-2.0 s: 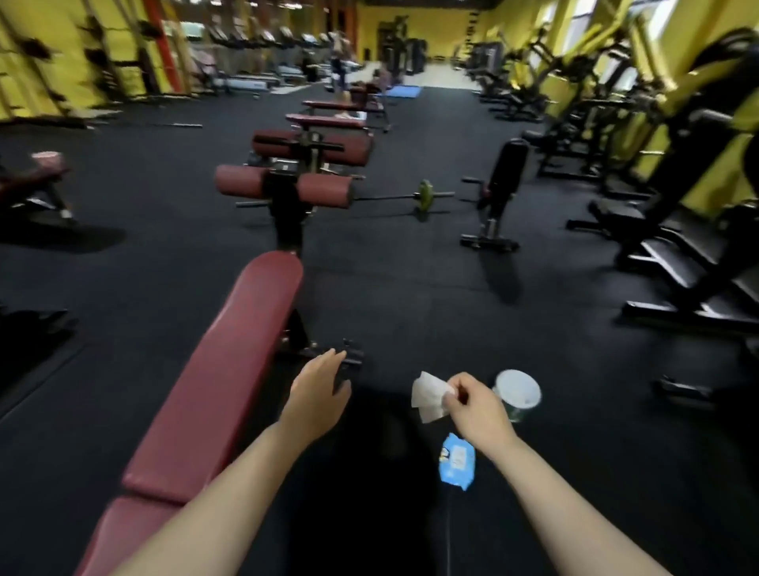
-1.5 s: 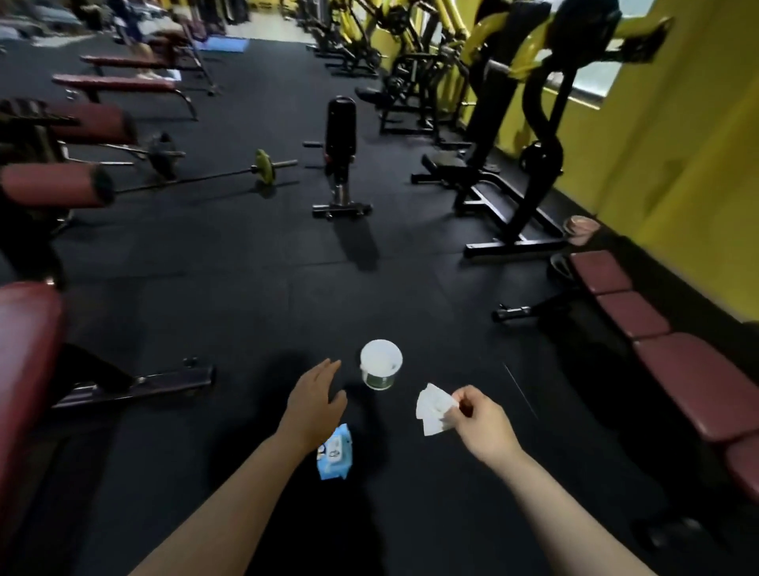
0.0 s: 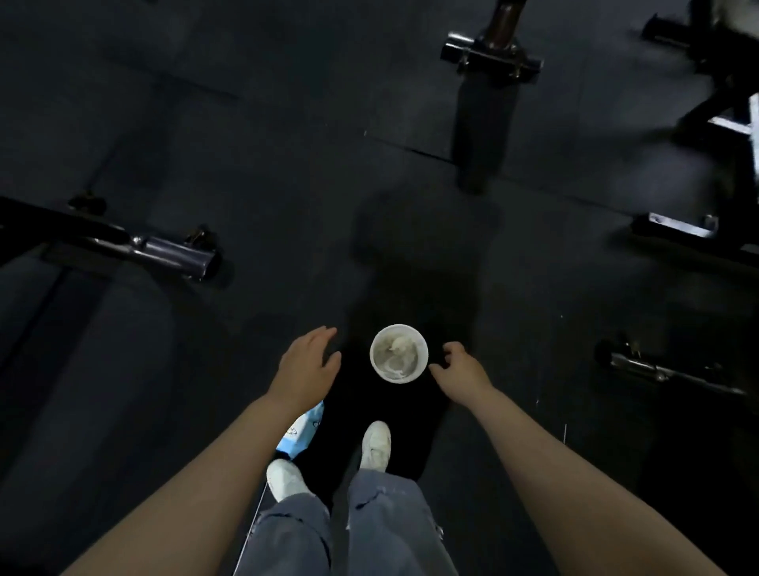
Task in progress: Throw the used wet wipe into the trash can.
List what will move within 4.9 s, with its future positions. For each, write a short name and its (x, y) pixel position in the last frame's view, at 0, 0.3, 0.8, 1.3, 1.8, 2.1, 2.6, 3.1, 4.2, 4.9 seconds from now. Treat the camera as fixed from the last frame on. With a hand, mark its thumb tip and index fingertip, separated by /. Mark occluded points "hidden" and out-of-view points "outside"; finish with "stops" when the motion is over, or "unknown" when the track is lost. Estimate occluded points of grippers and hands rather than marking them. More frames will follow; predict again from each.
blue wet wipe package: (301, 430) (301, 430) (301, 430) (298, 422) (294, 415) (283, 380) (256, 305) (381, 334) outside outside
left hand: (336, 353)/(330, 328) (294, 370)/(288, 350) (267, 410)/(263, 397) (291, 431)/(286, 422) (284, 433)/(282, 421) (274, 404)/(271, 400) (211, 318)/(241, 316) (257, 265)/(300, 259) outside outside
right hand: (430, 364)/(443, 351) (399, 361)/(409, 348) (317, 390)/(322, 382) (304, 414)/(313, 401) (297, 410)/(301, 411) (287, 379)/(295, 385) (282, 327)/(285, 343) (495, 378)/(507, 443) unknown

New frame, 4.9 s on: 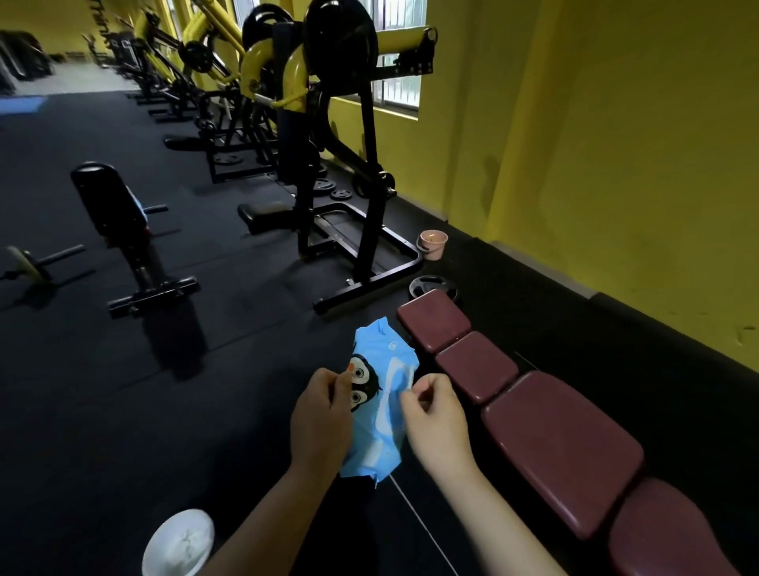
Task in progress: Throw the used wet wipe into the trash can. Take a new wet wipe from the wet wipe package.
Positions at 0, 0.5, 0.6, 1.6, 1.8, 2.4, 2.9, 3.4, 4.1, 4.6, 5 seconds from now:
blue wet wipe package: (377, 401) (347, 400) (347, 400) (347, 415) (347, 417) (348, 426) (323, 450) (324, 430) (322, 427) (327, 443) (304, 548)
fresh white wet wipe: hidden hidden hidden hidden hidden (359, 393) (392, 381) (407, 484) (409, 504) (388, 521) (375, 491)
left hand: (343, 373)/(343, 396) (299, 371)/(306, 395) (300, 371)/(308, 396) (305, 381)/(309, 402) (306, 384)/(309, 405) (296, 395)/(304, 412) (277, 423)/(286, 440) (275, 404)/(285, 421) (270, 407)/(282, 420) (279, 418)/(289, 432) (305, 458)/(300, 443)
right hand: (404, 391)/(413, 393) (390, 407)/(380, 387) (372, 408)/(371, 387) (366, 410)/(365, 408) (366, 409)/(368, 414) (379, 387)/(375, 393) (431, 335)/(423, 337) (351, 418)/(342, 390) (379, 396)/(385, 424) (324, 453)/(312, 422) (377, 443)/(360, 425)

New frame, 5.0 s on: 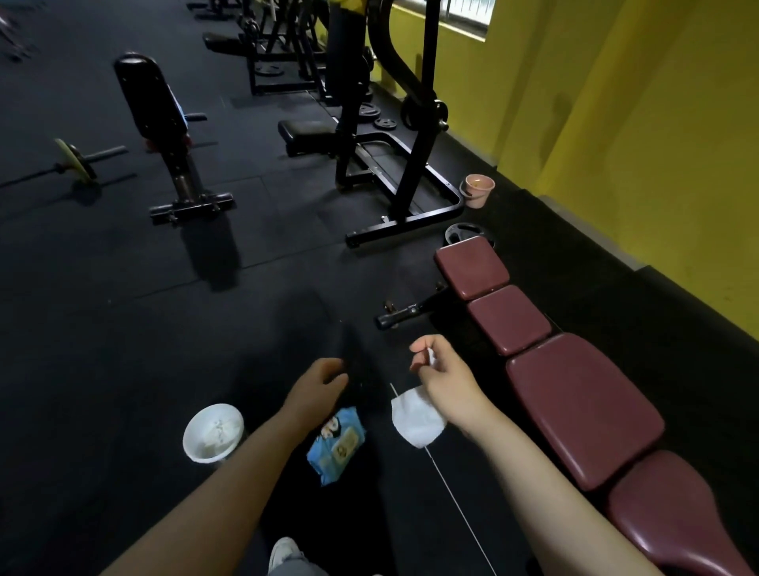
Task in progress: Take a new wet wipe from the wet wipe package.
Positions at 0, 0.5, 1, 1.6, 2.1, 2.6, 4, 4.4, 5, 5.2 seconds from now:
fresh white wet wipe: (417, 414) (406, 375) (420, 378) (439, 385) (415, 347) (429, 357) (506, 354) (505, 304) (499, 248) (512, 225)
torn piece of white wet wipe: hidden hidden hidden hidden hidden hidden (419, 329) (422, 282) (467, 235) (478, 229)
left hand: (348, 375)/(343, 360) (384, 358)/(388, 363) (397, 369)/(398, 362) (423, 349)/(429, 359) (391, 325)/(397, 325) (414, 338)/(416, 336) (420, 308)/(425, 311) (418, 264)/(432, 262) (486, 231)/(495, 231) (506, 227)/(510, 226)
right hand: (424, 371)/(410, 352) (427, 368)/(423, 357) (453, 363)/(451, 367) (449, 350)/(453, 352) (452, 353)/(436, 348) (440, 342)/(434, 344) (514, 333)/(521, 343) (515, 305)/(520, 287) (513, 244)/(508, 233) (522, 216)/(518, 205)

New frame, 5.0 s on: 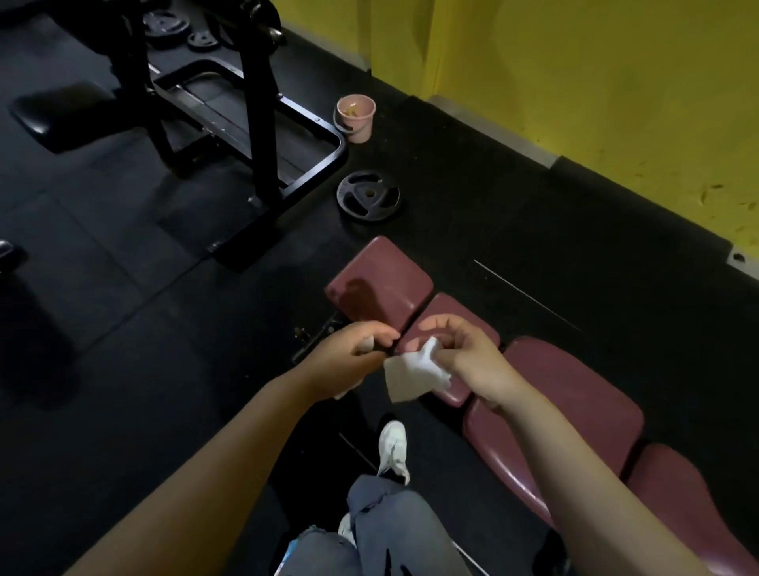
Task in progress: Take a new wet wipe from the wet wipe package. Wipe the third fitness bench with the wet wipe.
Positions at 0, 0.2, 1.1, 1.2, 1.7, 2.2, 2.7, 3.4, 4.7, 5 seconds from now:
fresh white wet wipe: (416, 372) (426, 320) (405, 270) (404, 257) (386, 240) (347, 276) (340, 299) (398, 254) (376, 329) (424, 282)
torn piece of white wet wipe: (353, 374) (369, 345) (320, 308) (317, 309) (322, 310) (311, 318) (314, 322) (322, 294) hidden hidden
left hand: (384, 354)/(399, 341) (415, 323)/(421, 314) (329, 281)/(340, 275) (317, 286)/(332, 278) (315, 297)/(322, 280) (309, 304)/(321, 288) (317, 301)/(327, 281) (321, 299)/(329, 276) stops
right hand: (437, 357)/(421, 333) (437, 297)/(424, 274) (412, 268)/(406, 267) (410, 256)/(406, 255) (387, 249)/(389, 235) (357, 271)/(349, 265) (356, 296)/(343, 291) (413, 263)/(411, 248) (374, 348)/(365, 333) (436, 284)/(436, 270)

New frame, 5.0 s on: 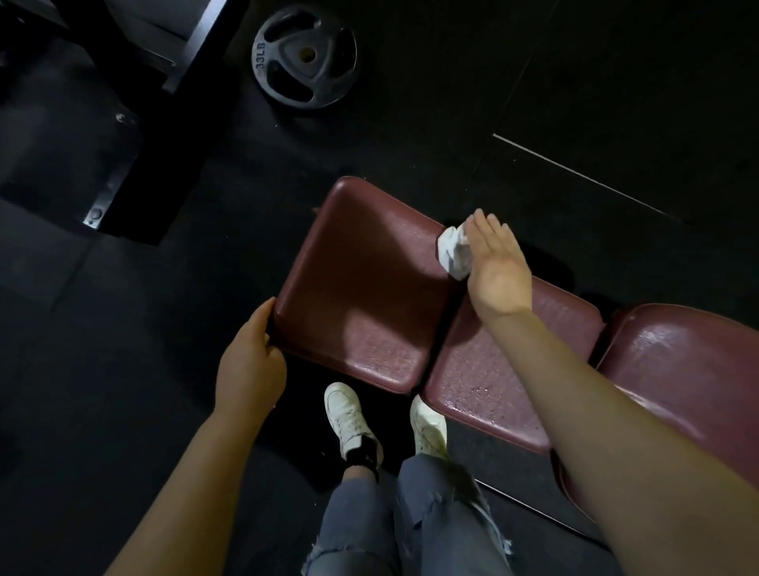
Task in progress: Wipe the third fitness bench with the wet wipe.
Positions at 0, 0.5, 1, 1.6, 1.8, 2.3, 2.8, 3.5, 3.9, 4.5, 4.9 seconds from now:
fresh white wet wipe: (454, 251) (397, 378) (446, 225) (343, 214) (441, 265) (439, 301) (428, 339) (323, 334) (402, 369) (391, 361) (265, 319)
torn piece of white wet wipe: hidden hidden (261, 400) (244, 402) (240, 402) (247, 399) (253, 394) (249, 408) (250, 409) (252, 414) (248, 432)
left hand: (266, 347)/(273, 293) (267, 346)/(272, 294) (263, 348)/(275, 295) (252, 349)/(278, 297) (251, 348)/(277, 296) (254, 345)/(277, 298) (253, 345)/(278, 300) (247, 371)/(269, 326) (246, 373)/(266, 323) (249, 379)/(268, 325) (246, 384)/(259, 343)
right hand: (480, 252)/(474, 220) (405, 407)/(390, 371) (453, 234)/(454, 218) (342, 251)/(330, 218) (440, 309)/(426, 270) (441, 344)/(429, 307) (436, 363)/(432, 326) (285, 360)/(293, 318) (381, 408)/(375, 364) (399, 403)/(373, 371) (255, 356)/(243, 331)

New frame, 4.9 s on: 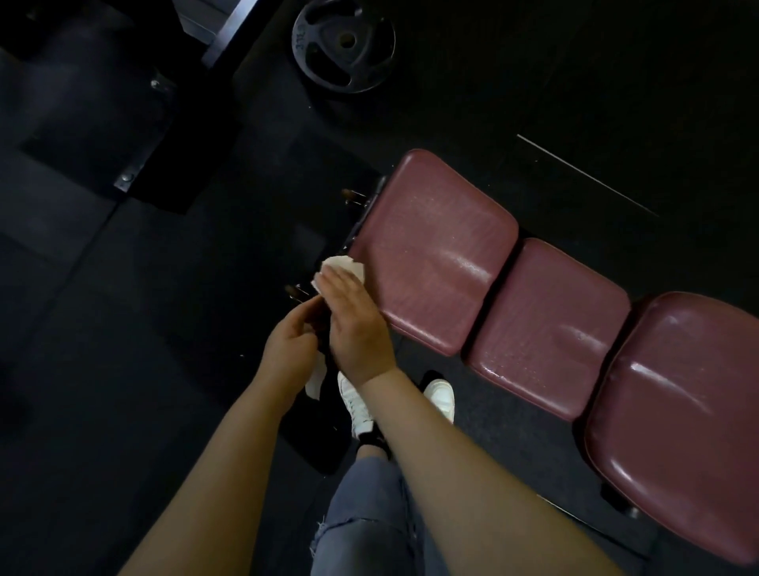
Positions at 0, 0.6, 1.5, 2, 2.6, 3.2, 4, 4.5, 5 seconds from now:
fresh white wet wipe: (339, 272) (466, 357) (555, 365) (575, 366) (585, 297) (484, 371) (568, 253) (586, 262) (596, 291)
torn piece of white wet wipe: (315, 375) (318, 371) (498, 399) (537, 346) (510, 335) (470, 317) hidden hidden hidden
left hand: (314, 332)/(328, 295) (305, 323)/(317, 280) (549, 345)/(547, 326) (560, 352)/(561, 353) (514, 336)/(533, 324) (468, 325)/(483, 299) (473, 350)/(497, 317) (476, 358)/(500, 325) (480, 367)/(498, 321)
right hand: (329, 305)/(317, 281) (499, 395)/(460, 372) (570, 367)/(559, 349) (567, 365)/(564, 361) (590, 298)/(587, 294) (497, 390)/(485, 377) (582, 270)/(571, 264) (592, 266)/(594, 261) (603, 296)/(598, 296)

